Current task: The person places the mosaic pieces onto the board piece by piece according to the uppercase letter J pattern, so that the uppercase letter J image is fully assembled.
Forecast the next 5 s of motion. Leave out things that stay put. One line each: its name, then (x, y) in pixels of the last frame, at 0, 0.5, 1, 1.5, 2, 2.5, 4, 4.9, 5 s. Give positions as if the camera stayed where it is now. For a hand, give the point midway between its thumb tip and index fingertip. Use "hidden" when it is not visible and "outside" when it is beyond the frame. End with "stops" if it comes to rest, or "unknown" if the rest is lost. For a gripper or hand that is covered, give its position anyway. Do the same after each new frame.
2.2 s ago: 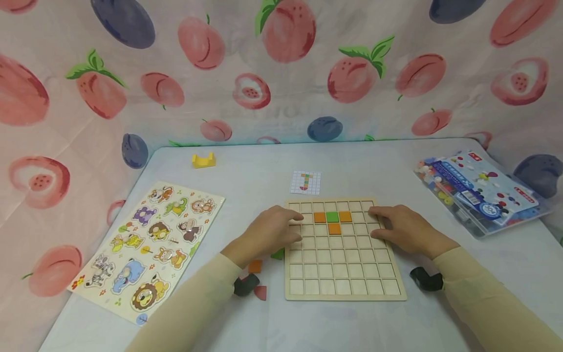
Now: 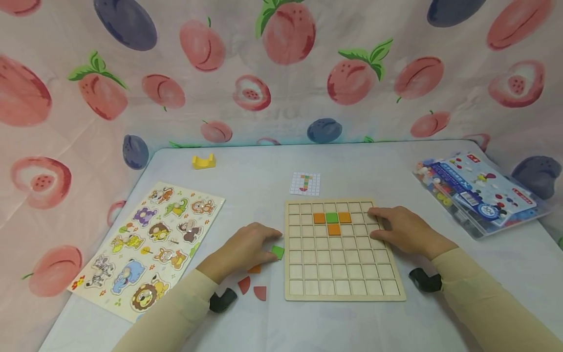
green square mosaic tile: (277, 252) (277, 250) (277, 250) (277, 250) (276, 249) (276, 249) (286, 242) (307, 243) (309, 243)
left hand: (281, 247) (277, 246) (276, 248) (277, 248) (277, 249) (277, 248) (286, 242) (310, 242) (312, 242)

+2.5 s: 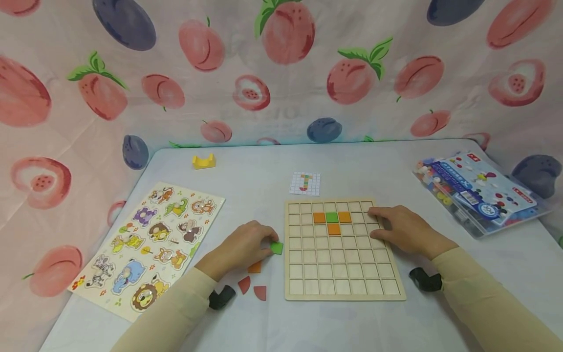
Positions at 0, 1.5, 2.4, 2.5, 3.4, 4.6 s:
green square mosaic tile: (276, 248) (286, 241) (307, 242) (309, 242) (324, 243) (329, 243)
left hand: (277, 247) (286, 241) (310, 242) (312, 242) (326, 241) (332, 241)

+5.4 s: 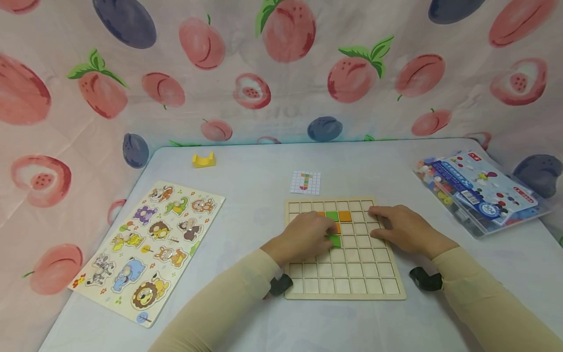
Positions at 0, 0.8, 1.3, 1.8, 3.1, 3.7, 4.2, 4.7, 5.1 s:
left hand: (336, 239) (336, 239) (336, 240) (338, 241) (289, 243) (268, 258) (264, 273) (261, 275) (258, 270)

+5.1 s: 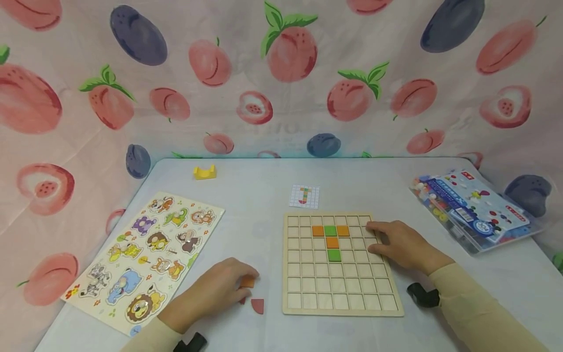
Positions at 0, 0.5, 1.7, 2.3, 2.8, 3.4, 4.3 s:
orange square mosaic tile: (248, 282) (248, 279) (251, 272) (248, 272) (249, 272) (253, 272) (262, 273)
left hand: (256, 284) (256, 280) (254, 273) (248, 271) (246, 271) (253, 272) (264, 272)

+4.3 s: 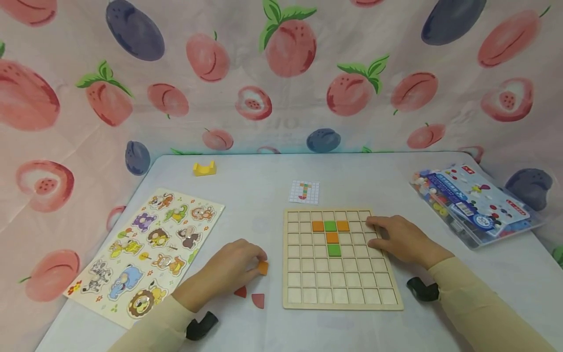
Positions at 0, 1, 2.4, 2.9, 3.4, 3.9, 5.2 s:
orange square mosaic tile: (262, 268) (285, 265) (311, 265) (318, 263) (323, 263) (323, 263) (330, 264)
left hand: (264, 267) (287, 265) (313, 263) (321, 261) (325, 260) (325, 259) (330, 261)

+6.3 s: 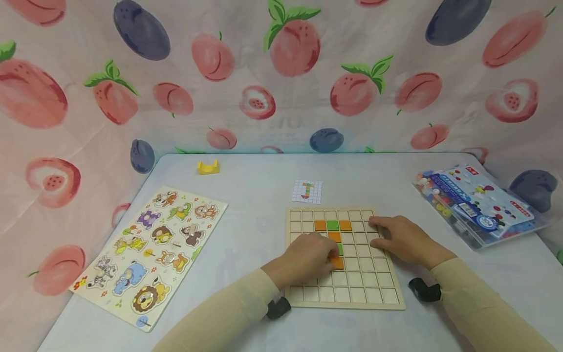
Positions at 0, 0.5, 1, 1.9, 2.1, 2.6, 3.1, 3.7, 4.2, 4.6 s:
left hand: (335, 261) (336, 262) (336, 262) (337, 263) (338, 264) (335, 262) (314, 255) (280, 260) (260, 271) (267, 286)

